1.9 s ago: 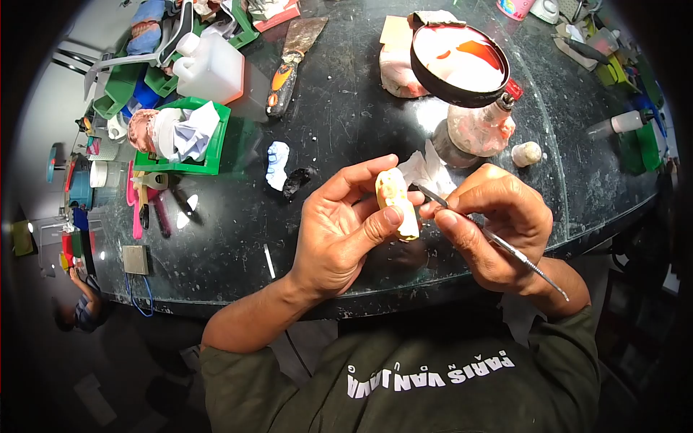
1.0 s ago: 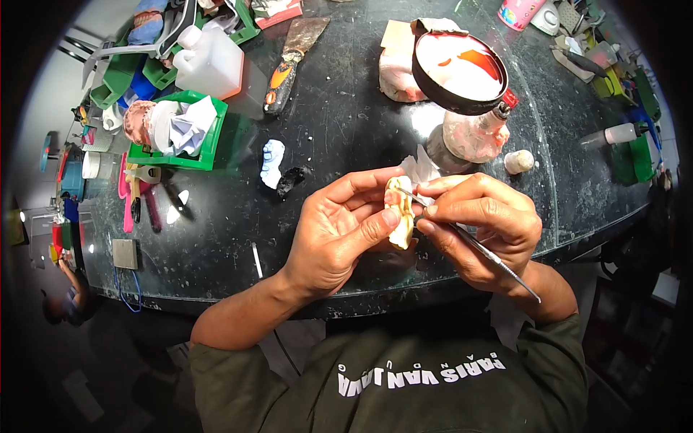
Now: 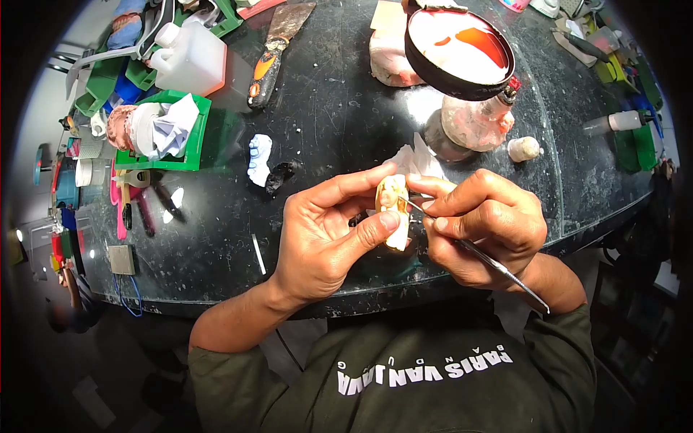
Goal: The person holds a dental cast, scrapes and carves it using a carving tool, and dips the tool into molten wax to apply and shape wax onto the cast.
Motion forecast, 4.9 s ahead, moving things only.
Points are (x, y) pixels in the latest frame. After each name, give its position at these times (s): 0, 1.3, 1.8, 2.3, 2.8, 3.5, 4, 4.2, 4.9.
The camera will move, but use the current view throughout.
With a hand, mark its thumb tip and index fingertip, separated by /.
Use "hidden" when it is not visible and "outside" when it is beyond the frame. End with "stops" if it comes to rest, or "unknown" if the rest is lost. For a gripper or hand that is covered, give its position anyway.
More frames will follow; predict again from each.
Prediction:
yellow dental cast: (393, 210) (373, 212) (374, 212) (377, 218) (377, 223) (353, 195) (355, 193) (361, 201) (370, 209)
double-ended metal carving tool: (480, 253) (493, 252) (493, 243) (490, 240) (498, 245) (475, 247) (451, 261) (431, 267) (419, 249)
left hand: (393, 221)/(392, 169) (393, 231)/(382, 175) (394, 232)/(379, 177) (407, 241)/(387, 186) (403, 246)/(381, 187) (385, 214)/(353, 162) (381, 211)/(360, 157) (376, 210)/(370, 165) (375, 208)/(380, 189)
right hand: (427, 229)/(447, 229) (444, 235)/(455, 237) (442, 230)/(457, 231) (440, 231)/(459, 231) (451, 238)/(470, 242) (428, 227)/(434, 224) (424, 243)/(424, 235) (418, 251)/(409, 242) (447, 223)/(442, 219)

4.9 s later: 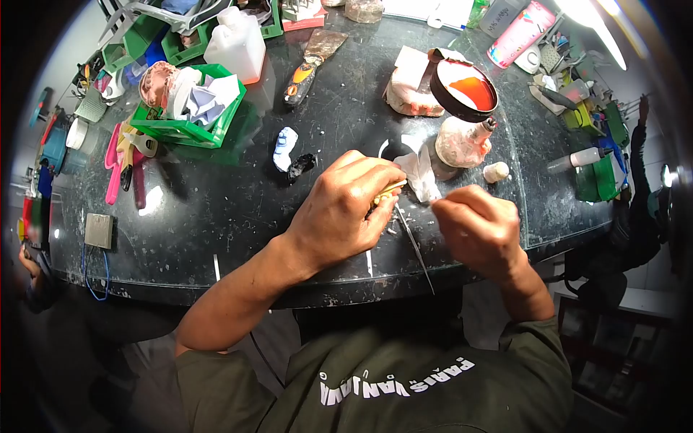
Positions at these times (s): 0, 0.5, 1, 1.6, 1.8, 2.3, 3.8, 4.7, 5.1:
yellow dental cast: (388, 193) (394, 185) hidden hidden hidden (386, 171) (373, 167) (373, 171) (379, 173)
flat-handled metal scalpel: hidden (443, 205) (442, 201) (464, 218) (473, 239) (474, 252) (469, 253) (483, 250) (505, 241)
left hand: (391, 194)/(399, 176) (394, 195)/(402, 173) (399, 204)/(406, 182) (391, 201)/(395, 183) (398, 197)/(406, 177) (396, 178)/(400, 155) (386, 175)/(388, 144) stops
right hand: (443, 212)/(441, 206) (440, 213)/(452, 198) (446, 207)/(452, 203) (463, 215)/(470, 214) (470, 227)/(474, 226) (473, 242)/(472, 238) (474, 242)/(469, 235) (462, 246)/(477, 236) (487, 232)/(483, 228)

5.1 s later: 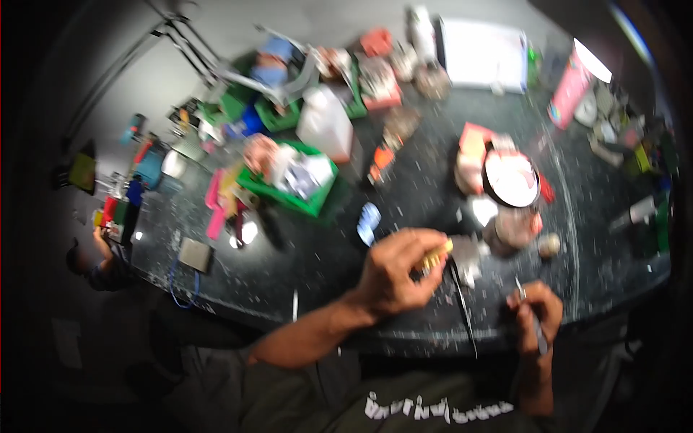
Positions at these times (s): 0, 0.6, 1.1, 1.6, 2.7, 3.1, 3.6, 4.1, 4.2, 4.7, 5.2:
yellow dental cast: (435, 257) (440, 262) (435, 261) (423, 245) (424, 251) (430, 257) (434, 264) (436, 263) (436, 263) (437, 263) hidden
double-ended metal carving tool: (463, 309) (463, 309) (463, 309) (463, 309) (483, 320) (563, 312) (587, 235) (587, 229) stops
flat-handled metal scalpel: (533, 317) (528, 313) (516, 306) (508, 289) (510, 283) stops
left hand: (439, 257)/(444, 239) (448, 269)/(452, 244) (452, 275)/(448, 239) (442, 257)/(434, 223) (445, 262)/(437, 230) (449, 270)/(441, 236) (452, 278)/(451, 242) (448, 278)/(453, 239) stops
right hand: (523, 307)/(522, 303) (506, 303)/(517, 288) (489, 291)/(498, 282) (508, 294)/(503, 282) (485, 323)/(491, 317) (557, 335)/(557, 309) (589, 235)/(587, 229) (593, 229)/(588, 224) stops

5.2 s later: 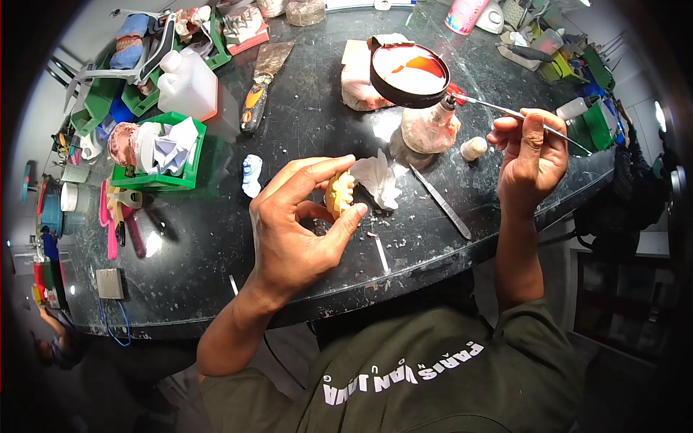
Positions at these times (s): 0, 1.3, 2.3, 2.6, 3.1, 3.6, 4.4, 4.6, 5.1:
yellow dental cast: hidden (340, 194) (353, 204) stops
double-ended metal carving tool: (524, 118) (534, 114) (450, 175) (447, 175) (446, 175) (446, 174) (448, 172) stops
right hand: (537, 118)/(526, 113) (549, 109)/(534, 105) (484, 163)/(458, 165) (482, 163)/(455, 163) stops

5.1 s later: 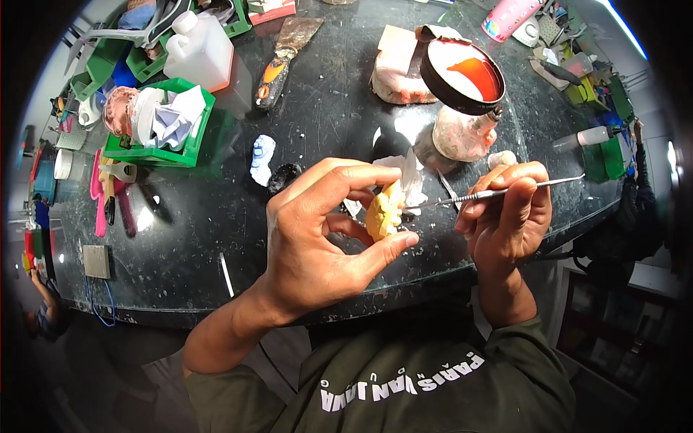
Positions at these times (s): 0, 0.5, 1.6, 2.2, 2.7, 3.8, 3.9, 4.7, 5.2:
yellow dental cast: (384, 211) (384, 211) (384, 212) (385, 212) hidden (387, 210) (388, 211) (376, 202) (370, 203)
double-ended metal carving tool: (498, 193) (494, 194) (493, 191) (493, 192) (493, 193) (496, 197) (496, 198) (543, 178) (464, 242)
right hand: (529, 189)/(500, 184) (530, 189)/(500, 184) (532, 190)/(503, 181) (532, 191)/(503, 182) (532, 191)/(503, 182) (540, 198)/(506, 185) (540, 200)/(507, 185) (549, 191)/(558, 195) (434, 226)/(441, 212)

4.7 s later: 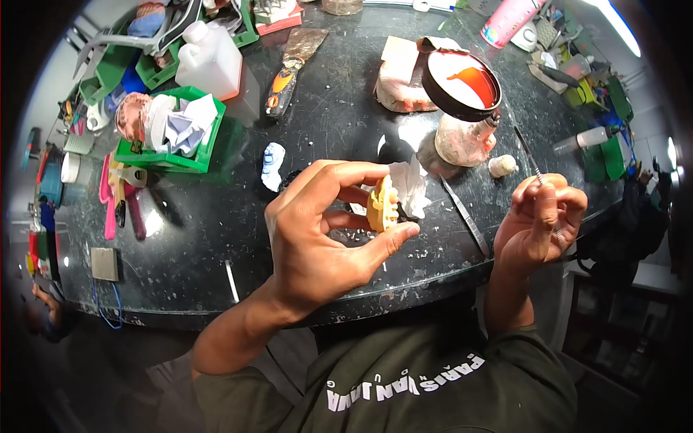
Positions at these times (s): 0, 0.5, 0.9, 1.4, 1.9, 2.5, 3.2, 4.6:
double-ended metal carving tool: (539, 179) (465, 241) (464, 252) stops
left hand: (404, 226)/(385, 168) (399, 226)/(365, 173) (410, 242)/(370, 177) (412, 245)/(378, 174) stops
right hand: (545, 191)/(554, 195) (437, 226)/(443, 213) (436, 238)/(443, 227) (436, 235)/(445, 229) stops

